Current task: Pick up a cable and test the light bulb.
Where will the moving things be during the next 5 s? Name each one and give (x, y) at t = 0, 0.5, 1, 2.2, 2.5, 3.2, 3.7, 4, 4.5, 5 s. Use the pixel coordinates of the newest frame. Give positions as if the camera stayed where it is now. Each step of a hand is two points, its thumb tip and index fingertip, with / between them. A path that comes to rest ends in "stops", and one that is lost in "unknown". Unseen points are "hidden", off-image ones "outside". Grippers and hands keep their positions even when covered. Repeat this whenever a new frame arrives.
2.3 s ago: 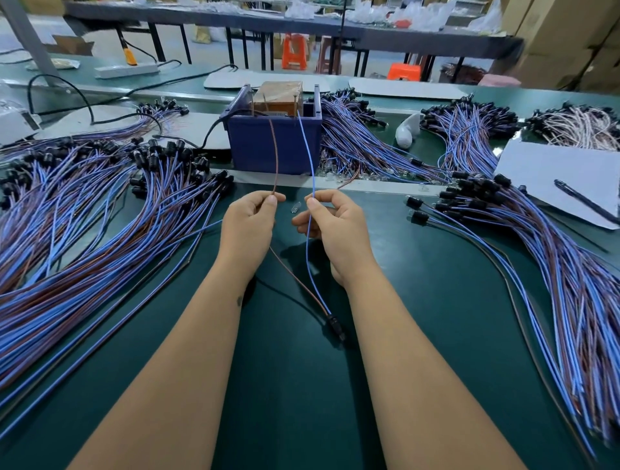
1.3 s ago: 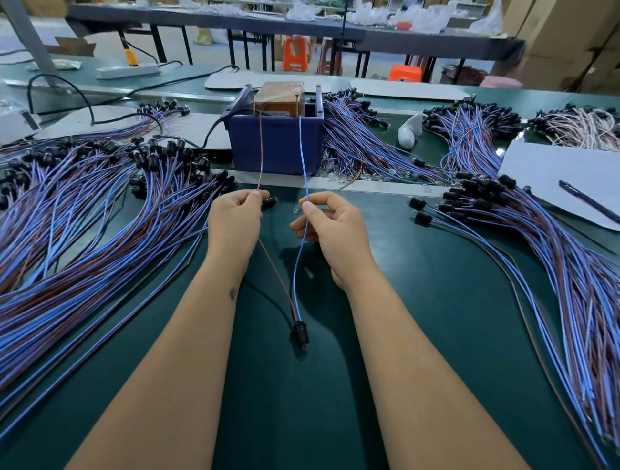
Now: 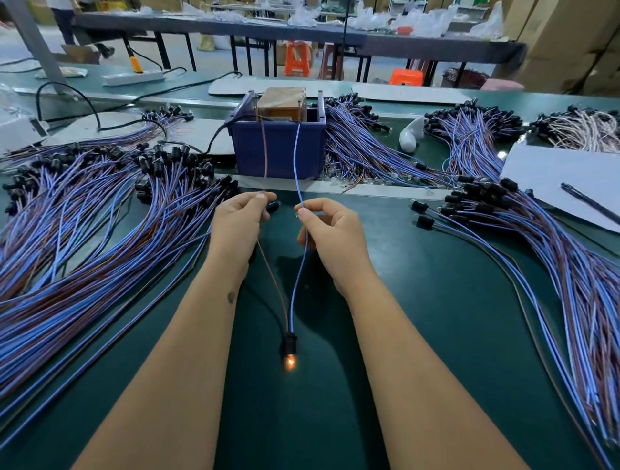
blue and brown cable with bulb socket: (306, 242) (298, 232) (328, 202) (519, 284) (519, 275) stops
blue and brown cable with bulb socket: (199, 237) (199, 237) (199, 237) (201, 246) (198, 249) (218, 219) (253, 195) (275, 231) (308, 224) (268, 222)
left hand: (261, 196)/(277, 197) (268, 194)/(277, 197) (274, 190)/(287, 206) (255, 231)/(261, 207) (252, 230)/(266, 221) (280, 206)/(298, 202) (254, 206)/(272, 204) (261, 204)/(260, 199) (318, 232)/(305, 211) (265, 191)/(284, 190)
right hand: (301, 210)/(294, 210) (282, 230)/(288, 231) (355, 191)/(351, 199) (354, 213)/(356, 207) (380, 228)/(384, 225) (309, 204)/(301, 219) (310, 226)/(308, 232) (285, 259)/(290, 269) (311, 216)/(304, 220) (336, 203)/(327, 197)

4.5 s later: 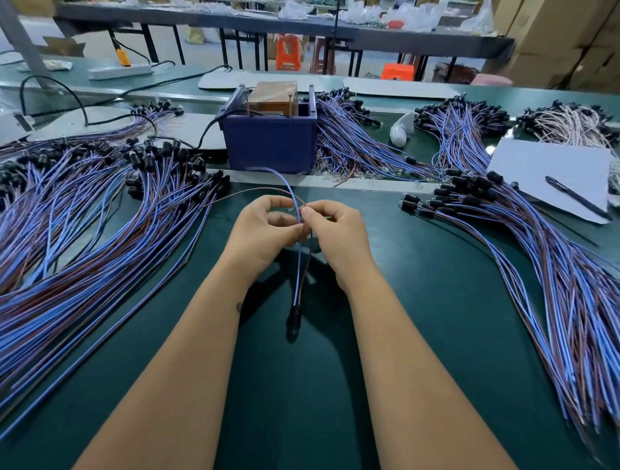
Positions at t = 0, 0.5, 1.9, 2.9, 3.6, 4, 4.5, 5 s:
blue and brown cable with bulb socket: (299, 217) (261, 216) (255, 206) (257, 220) (258, 219) (259, 220) stops
left hand: (310, 226)/(297, 205) (257, 186)/(276, 184) (250, 173)/(268, 163) (254, 192)/(269, 194) (255, 193)/(269, 192) (256, 195)/(272, 198) (260, 198)/(275, 203) (262, 199)/(277, 203)
right hand: (303, 209)/(296, 214) (327, 197)/(319, 191) (325, 187)/(312, 177) (334, 195)/(325, 178) (331, 194)/(325, 177) (328, 195)/(321, 177) stops

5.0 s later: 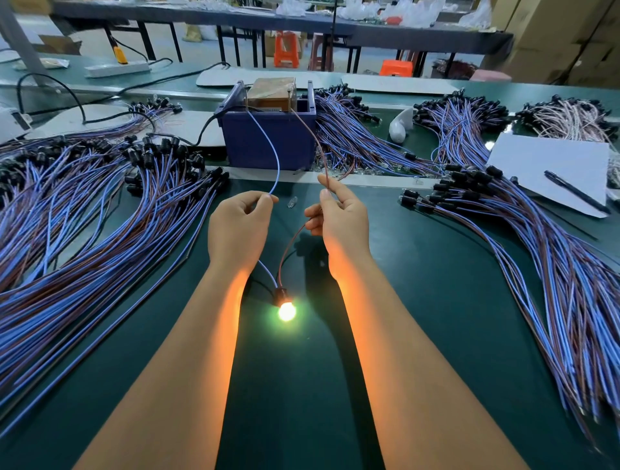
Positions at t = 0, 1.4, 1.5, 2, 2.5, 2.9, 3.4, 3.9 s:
blue and brown cable with bulb socket: (263, 217) (302, 194) (309, 211) (407, 267) (503, 252) hidden hidden hidden
blue and brown cable with bulb socket: hidden hidden hidden hidden hidden hidden (170, 262) (179, 245)
left hand: (263, 195)/(278, 199) (281, 210)/(284, 206) (301, 229)/(304, 226) (343, 269)/(375, 275) (302, 226)/(326, 217) (236, 220)/(225, 202) (233, 215)/(230, 209) (226, 189)/(227, 183)
right hand: (326, 193)/(319, 174) (351, 176)/(349, 192) (364, 177)/(360, 189) (402, 218)/(389, 203) (416, 197)/(422, 191) (296, 220)/(297, 210) (295, 222)/(296, 212) (297, 221)/(292, 216)

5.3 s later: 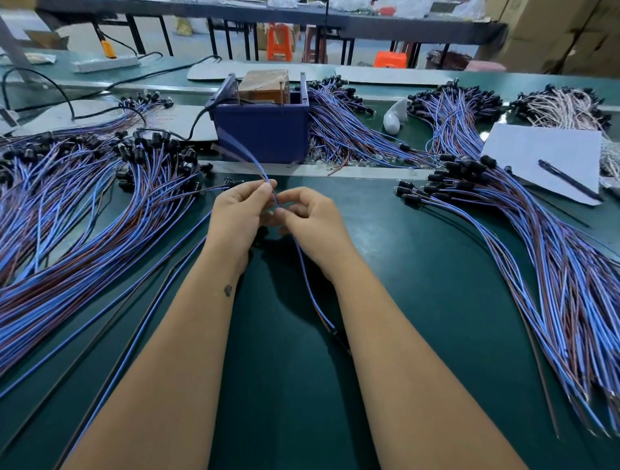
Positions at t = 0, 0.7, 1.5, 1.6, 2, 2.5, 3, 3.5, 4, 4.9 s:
blue and brown cable with bulb socket: (286, 221) (274, 221) (258, 216) (259, 218) (258, 216) (256, 213) (253, 213) (254, 211) (248, 211) (249, 210)
left hand: (267, 187)/(279, 186) (252, 182)/(264, 186) (245, 192)/(256, 181) (247, 191)/(256, 180) (250, 186)/(262, 181) (245, 186)/(256, 181) (244, 185)/(256, 180) (243, 184)/(253, 178) (236, 182)/(246, 177) (237, 180)/(247, 174)
right hand: (276, 213)/(272, 205) (299, 194)/(288, 193) (310, 193)/(303, 173) (310, 189)/(303, 170) (305, 193)/(299, 182) (303, 190)/(294, 181) (293, 188)/(284, 174) (307, 187)/(299, 174) stops

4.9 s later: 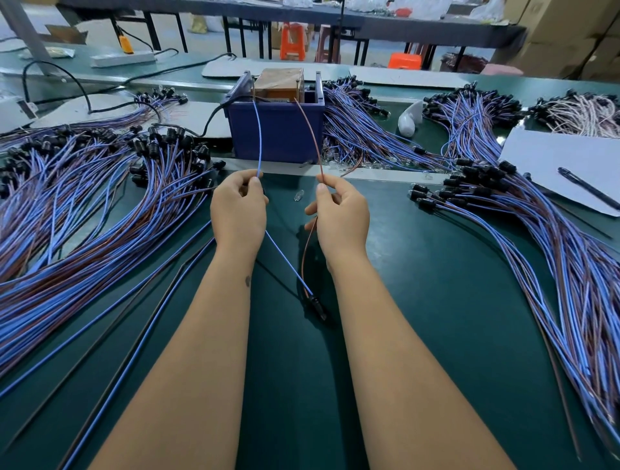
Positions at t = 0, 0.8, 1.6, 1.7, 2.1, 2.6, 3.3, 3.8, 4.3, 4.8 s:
blue and brown cable with bulb socket: (262, 208) (262, 209) (260, 209) (260, 209) (287, 219) (283, 186) (453, 238) (508, 258) hidden hidden
blue and brown cable with bulb socket: (167, 302) (167, 302) (167, 302) (167, 302) (167, 302) (167, 302) (167, 302) (167, 302) (167, 271) (214, 241)
left hand: (250, 178)/(261, 172) (252, 179)/(264, 174) (248, 178)/(258, 170) (250, 179)/(261, 172) (288, 186)/(297, 186) (234, 161)/(249, 169) (350, 254)/(374, 248) (301, 211)/(312, 205) (245, 210)/(243, 197) (292, 174)/(327, 190)
right hand: (326, 186)/(318, 172) (330, 185)/(322, 172) (326, 186)/(319, 172) (324, 185)/(315, 171) (289, 200)/(282, 205) (291, 202)/(292, 217) (425, 206)/(401, 190) (399, 188)/(390, 180) (305, 210)/(291, 214) (331, 180)/(304, 188)

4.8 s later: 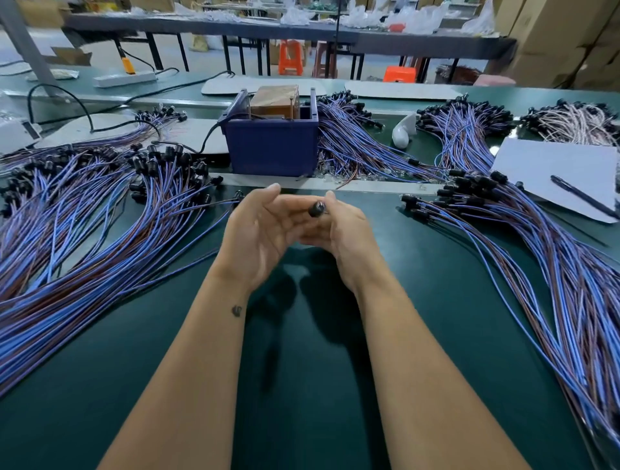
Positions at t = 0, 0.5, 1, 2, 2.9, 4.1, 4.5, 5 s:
blue and brown cable with bulb socket: (208, 257) (301, 189) (287, 221) (263, 224) (259, 224) stops
left hand: (285, 189)/(319, 204) (300, 206)/(317, 231) (285, 196)/(292, 191) (251, 203)/(260, 198) (248, 199)/(255, 195) (249, 198)/(256, 196) (242, 195)/(249, 190) (245, 194)/(251, 190)
right hand: (325, 194)/(299, 202) (318, 202)/(315, 187) (283, 231)/(283, 223) (325, 202)/(316, 178) (308, 206)/(301, 186) (310, 206)/(300, 187) (314, 204)/(305, 186) (314, 204)/(306, 185)

